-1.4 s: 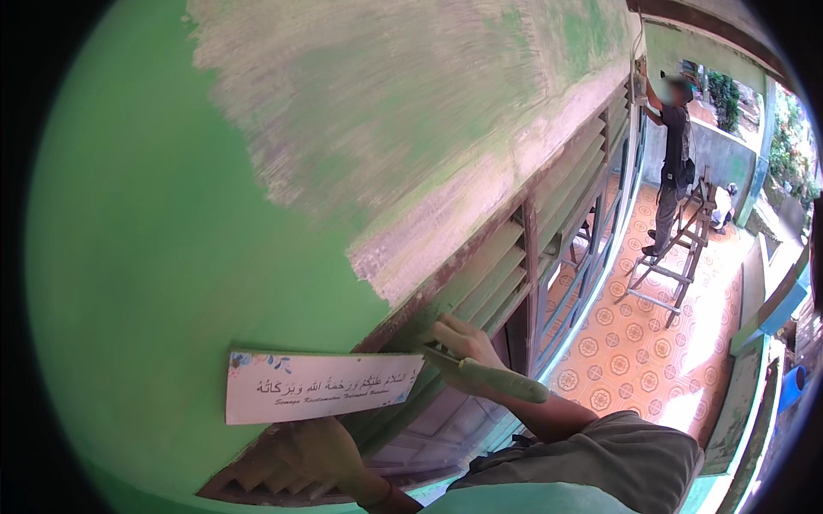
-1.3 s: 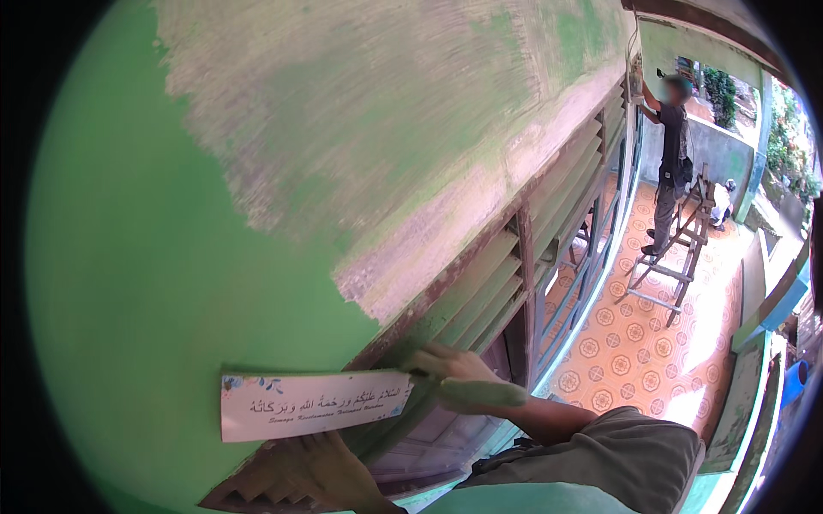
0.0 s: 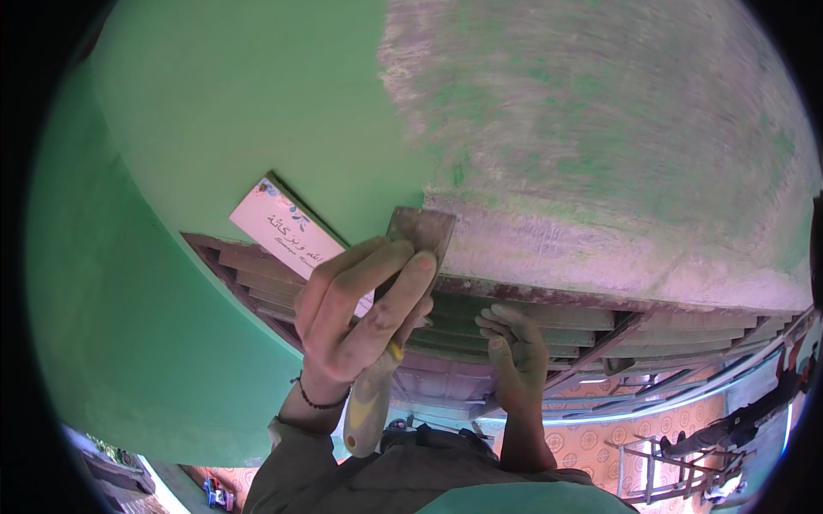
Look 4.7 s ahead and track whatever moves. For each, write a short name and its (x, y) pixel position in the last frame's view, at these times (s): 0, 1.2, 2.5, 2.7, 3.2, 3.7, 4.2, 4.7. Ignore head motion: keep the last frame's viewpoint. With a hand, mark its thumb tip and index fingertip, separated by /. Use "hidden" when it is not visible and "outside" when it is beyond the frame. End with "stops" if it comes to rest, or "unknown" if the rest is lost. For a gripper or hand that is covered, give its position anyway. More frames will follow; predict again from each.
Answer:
putty knife with grey and yellow handle: (392, 341) (445, 308) (432, 288) (433, 264) (428, 252) (440, 263) (439, 260) (427, 260)
left hand: (427, 285)/(429, 262) (466, 261)/(449, 213) (426, 244)/(425, 192) (418, 215)/(426, 167) (406, 214)/(417, 169) (411, 218)/(419, 176) (425, 219)/(418, 179) (407, 212)/(410, 174)
right hand: (492, 339)/(498, 308) (570, 276)/(546, 240) (588, 255)/(544, 213) (582, 256)/(538, 219) stops

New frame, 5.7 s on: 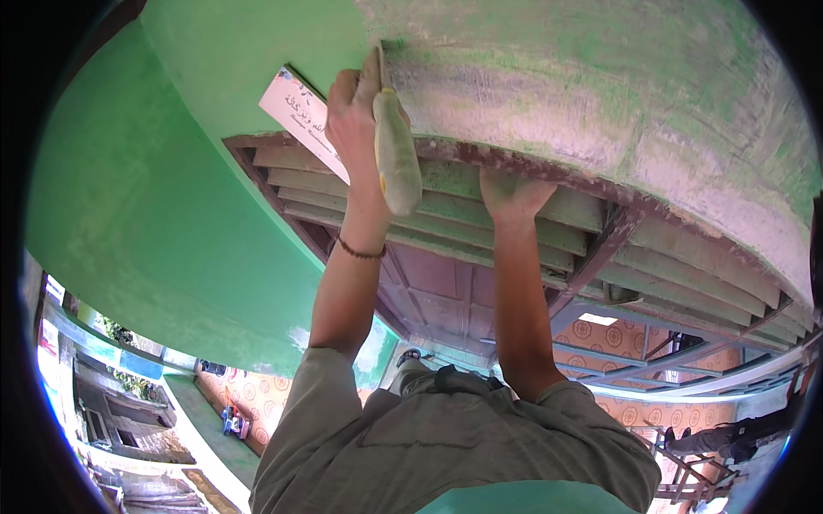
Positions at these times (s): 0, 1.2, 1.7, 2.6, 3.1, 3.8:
putty knife with grey and yellow handle: (388, 109) (393, 96) (386, 82) (372, 66) (373, 69) (349, 30)
left hand: (382, 98)/(375, 54) (374, 75)/(387, 39) (373, 65)/(379, 31) (363, 52)/(358, 23) (365, 38)/(364, 29) (352, 16)/outside

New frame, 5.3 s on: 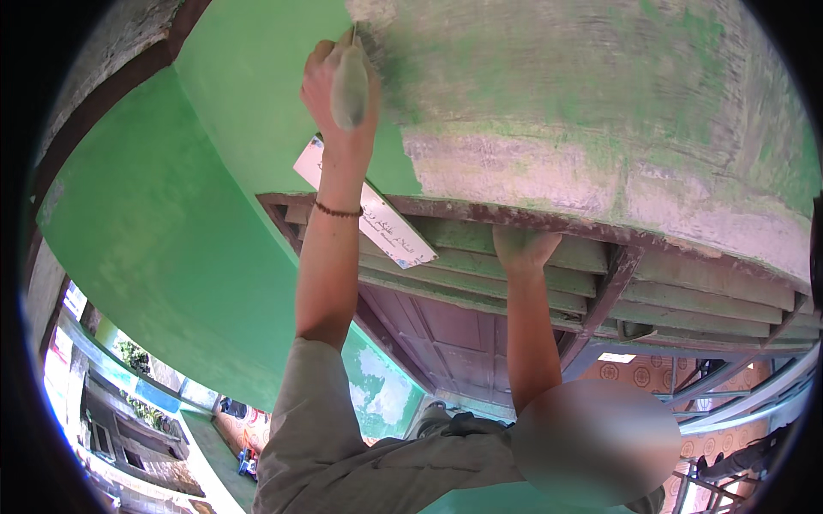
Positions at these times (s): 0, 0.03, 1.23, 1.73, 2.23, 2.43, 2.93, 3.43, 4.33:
putty knife with grey and yellow handle: (351, 68) (352, 62) (347, 59) (348, 42) (338, 29) (322, 19) (298, 7) (316, 10) outside
left hand: (361, 55)/(362, 43) (360, 54)/(361, 42) (350, 42)/(350, 25) (350, 23)/(350, 16) (345, 6)/(338, 9) (340, 6)/(333, 17) (327, 2)/(321, 12) outside/(329, 3) outside

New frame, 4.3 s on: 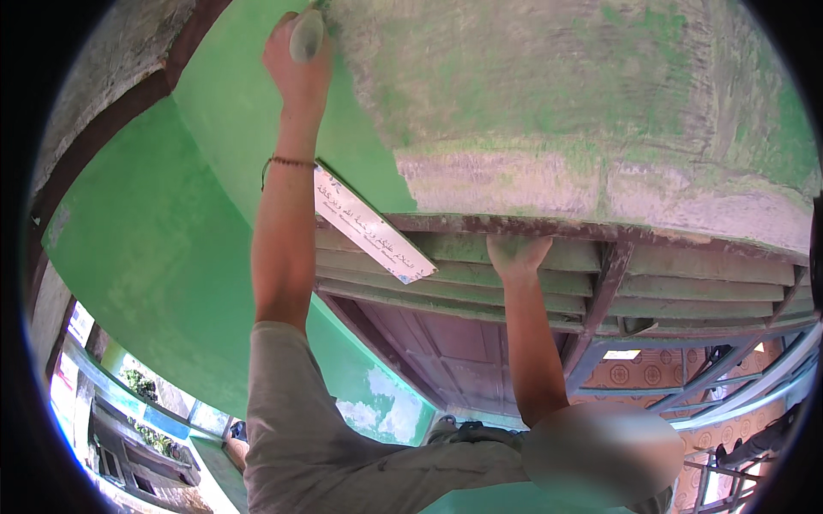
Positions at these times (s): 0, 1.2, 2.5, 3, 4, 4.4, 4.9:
putty knife with grey and yellow handle: (310, 27) (308, 36) (321, 61) (309, 81) (340, 67) (361, 36) (364, 23)
left hand: (318, 15)/(318, 25) (316, 29)/(317, 30) (322, 36)/(328, 14) (317, 50)/(310, 33) (322, 42)/(320, 22) (242, 163)/(252, 151) (304, 258)/(309, 248)
right hand: (551, 208)/(525, 185) (554, 208)/(526, 185) (553, 207)/(528, 184) (499, 247)/(468, 231) (336, 39)/(334, 25) (338, 21)/(337, 7) (343, 15)/(339, 1)

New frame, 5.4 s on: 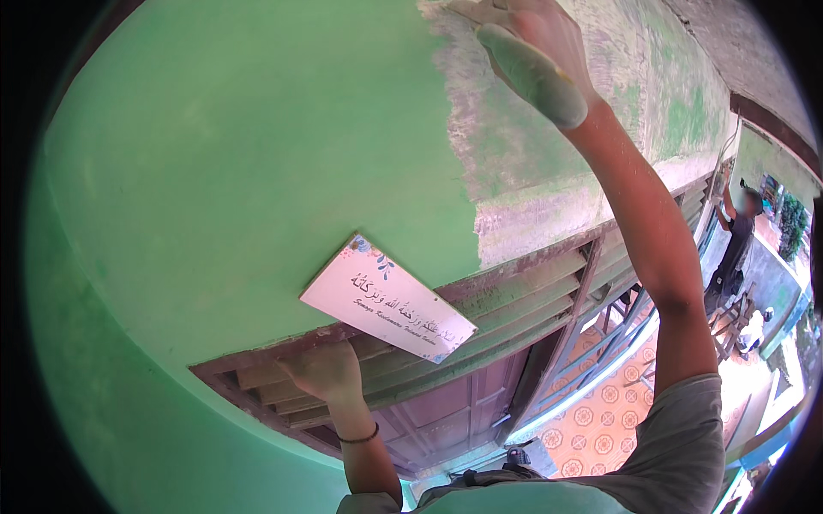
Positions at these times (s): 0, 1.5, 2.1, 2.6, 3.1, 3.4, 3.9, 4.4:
putty knife with grey and yellow handle: (502, 45) (491, 34) (496, 32) (496, 42) (489, 46) (481, 38) (493, 48) (490, 25)
left hand: (278, 352)/(289, 317) (298, 317)/(310, 292) (303, 317)/(308, 294) stops
right hand: (474, 30)/(463, 16) (466, 19)/(457, 8) (473, 15)/(466, 8) (466, 20)/(462, 9) (459, 20)/(453, 8) (456, 15)/(448, 5) (458, 23)/(456, 13) (467, 11)/outside

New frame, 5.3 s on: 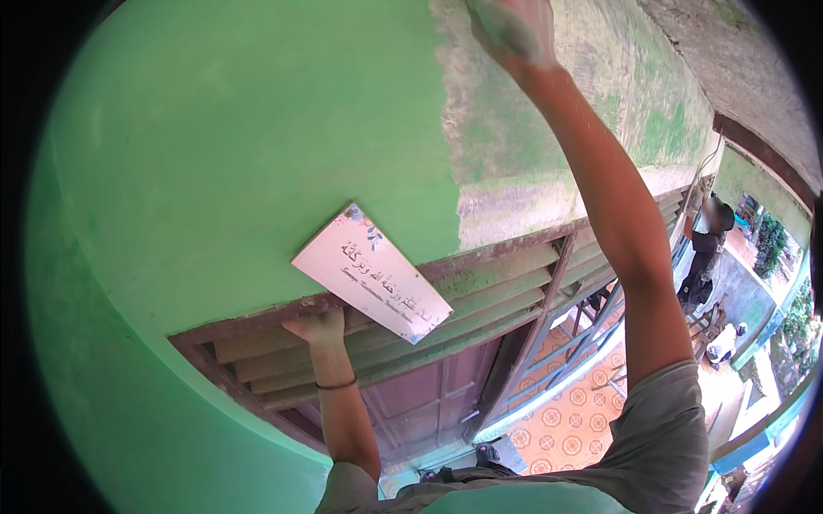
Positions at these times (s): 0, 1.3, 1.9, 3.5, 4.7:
putty knife with grey and yellow handle: (499, 18) hidden outside hidden hidden
right hand: (463, 10)/(458, 2) outside outside outside outside

